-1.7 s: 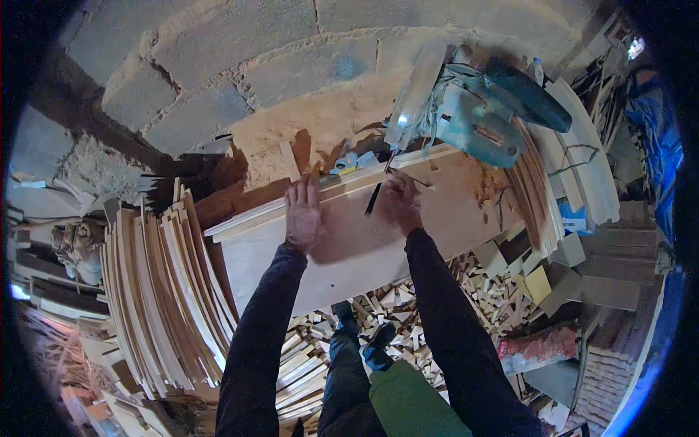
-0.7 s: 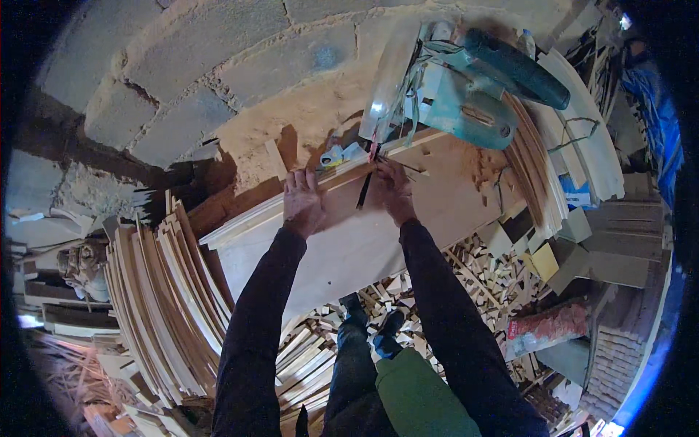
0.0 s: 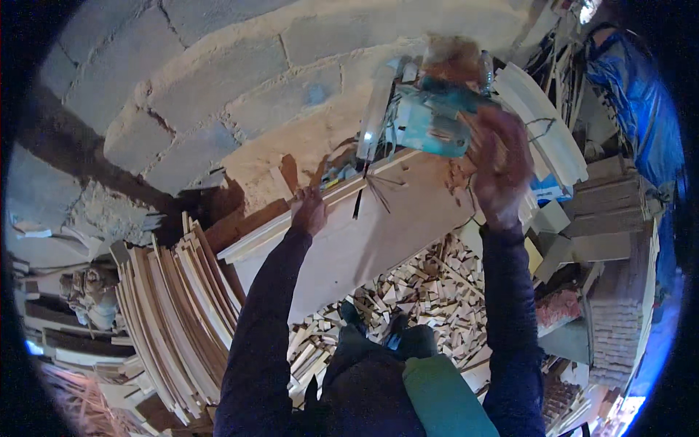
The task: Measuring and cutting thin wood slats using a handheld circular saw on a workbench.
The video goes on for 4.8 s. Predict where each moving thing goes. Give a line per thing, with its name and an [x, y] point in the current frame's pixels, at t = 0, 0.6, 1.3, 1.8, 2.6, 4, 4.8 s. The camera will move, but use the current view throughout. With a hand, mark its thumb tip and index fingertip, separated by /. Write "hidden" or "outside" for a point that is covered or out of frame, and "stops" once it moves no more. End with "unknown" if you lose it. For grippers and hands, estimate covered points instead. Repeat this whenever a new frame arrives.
teal circular saw: [428, 114] [425, 113] [422, 123] [422, 123] [425, 117] [414, 163] [413, 169]
right hand: [487, 128]/[490, 113] [429, 89]/[432, 79] [394, 225]/[384, 218] [386, 198]/[366, 188] [441, 79]/[446, 64] [404, 197]/[428, 173] [406, 211]/[423, 192]

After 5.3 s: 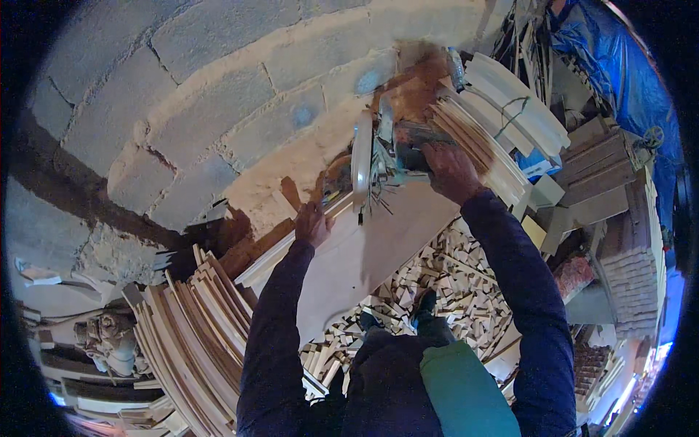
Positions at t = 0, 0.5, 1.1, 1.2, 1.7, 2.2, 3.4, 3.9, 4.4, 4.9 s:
teal circular saw: [402, 153] [408, 147] [406, 120] [409, 121] [404, 122] [407, 122] [411, 127] stops
thin wood slat: [301, 236] [299, 240] [302, 234] [302, 241] [304, 235] [311, 244] [469, 223] hidden hidden hidden
left hand: [330, 219]/[318, 205] [331, 219]/[317, 205] [328, 223]/[314, 205] [321, 231]/[309, 213] [264, 290]/[247, 288] [284, 293]/[260, 292] [455, 278]/[452, 276] [439, 299]/[433, 291] [288, 344]/[278, 347] [275, 340]/[269, 341]
right hand: [436, 165]/[425, 148] [431, 143]/[414, 121] [435, 103]/[426, 88] [430, 101]/[416, 85] [435, 104]/[424, 79] [436, 109]/[420, 82] [474, 244]/[470, 235] [490, 151]/[491, 145] [496, 174]/[495, 163] [470, 259]/[464, 254]

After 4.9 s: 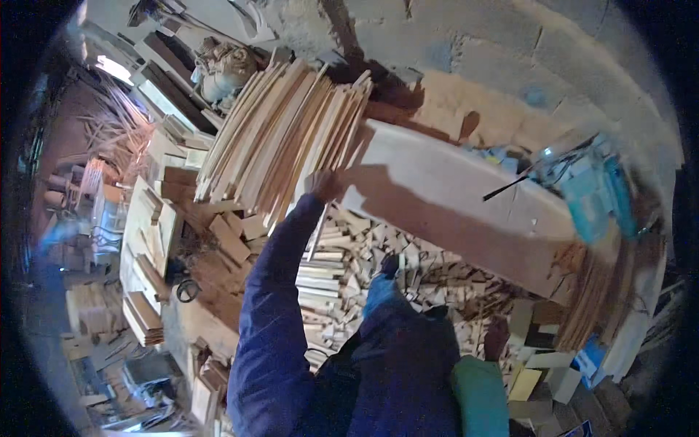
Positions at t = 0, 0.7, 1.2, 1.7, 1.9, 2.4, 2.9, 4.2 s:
thin wood slat: [329, 194] [410, 187] [438, 149] [443, 151] stops
left hand: [336, 183]/[332, 180] [396, 192]/[402, 187] [404, 138]/[409, 134] [400, 137]/[411, 134] [402, 138]/[413, 133] [408, 142]/[420, 135] [414, 148]/[427, 139] [425, 155]/[443, 147]
right hand: [492, 329]/[495, 320] [479, 291]/[480, 288] [457, 315]/[459, 313] [451, 316]/[452, 315] [446, 315]/[449, 314] [442, 311]/[444, 311] [446, 270]/[448, 267] [462, 299]/[460, 297]

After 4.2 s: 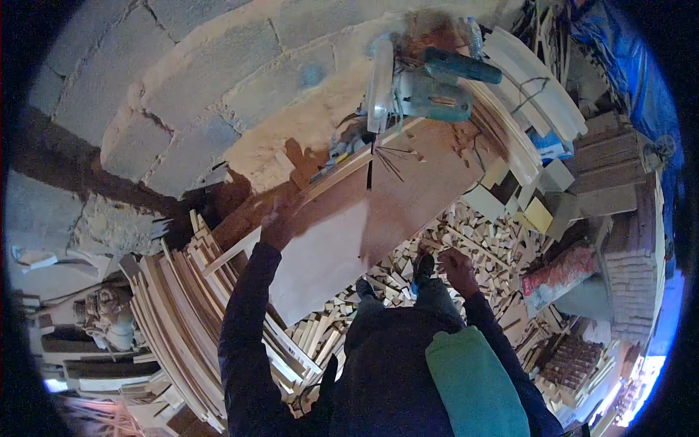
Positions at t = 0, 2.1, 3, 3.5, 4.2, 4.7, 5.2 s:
left hand: [295, 216]/[300, 196] [289, 215]/[297, 198] [297, 216]/[301, 199] [299, 209]/[292, 194] [342, 184]/[332, 171] [335, 186]/[334, 175] [337, 186]/[334, 177]
right hand: [442, 258]/[439, 259] [437, 56]/[435, 62] [438, 53]/[436, 62] [439, 55]/[444, 63] [439, 57]/[430, 53] stops

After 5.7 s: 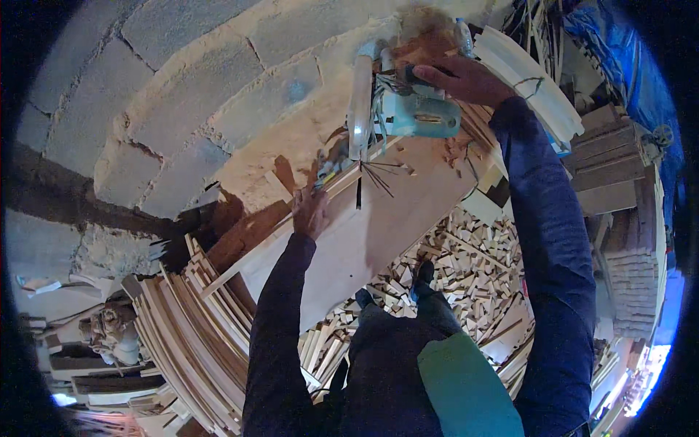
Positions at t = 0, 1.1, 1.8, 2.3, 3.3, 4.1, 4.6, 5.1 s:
left hand: [325, 204]/[322, 196] [327, 204]/[321, 191] [328, 203]/[325, 193] [327, 200]/[319, 187] [328, 200]/[314, 185] [327, 200]/[317, 180] [328, 203]/[327, 185] [323, 207]/[328, 194]

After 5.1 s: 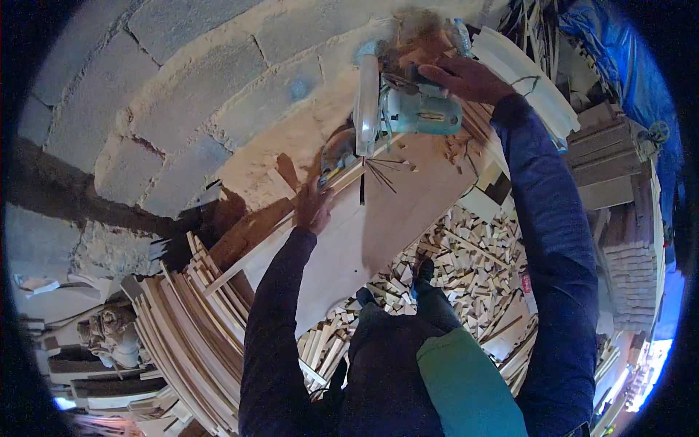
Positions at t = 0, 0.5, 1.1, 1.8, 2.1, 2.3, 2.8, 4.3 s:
teal circular saw: [415, 104] [414, 103] [416, 103] [415, 105] [416, 104] [414, 109] [415, 127] [410, 114]
right hand: [424, 74]/[429, 74] [425, 72]/[431, 74] [426, 74]/[429, 72] [424, 81]/[428, 72] [423, 78]/[423, 65] [422, 91]/[420, 71] [417, 142]/[424, 112] [422, 118]/[424, 84]

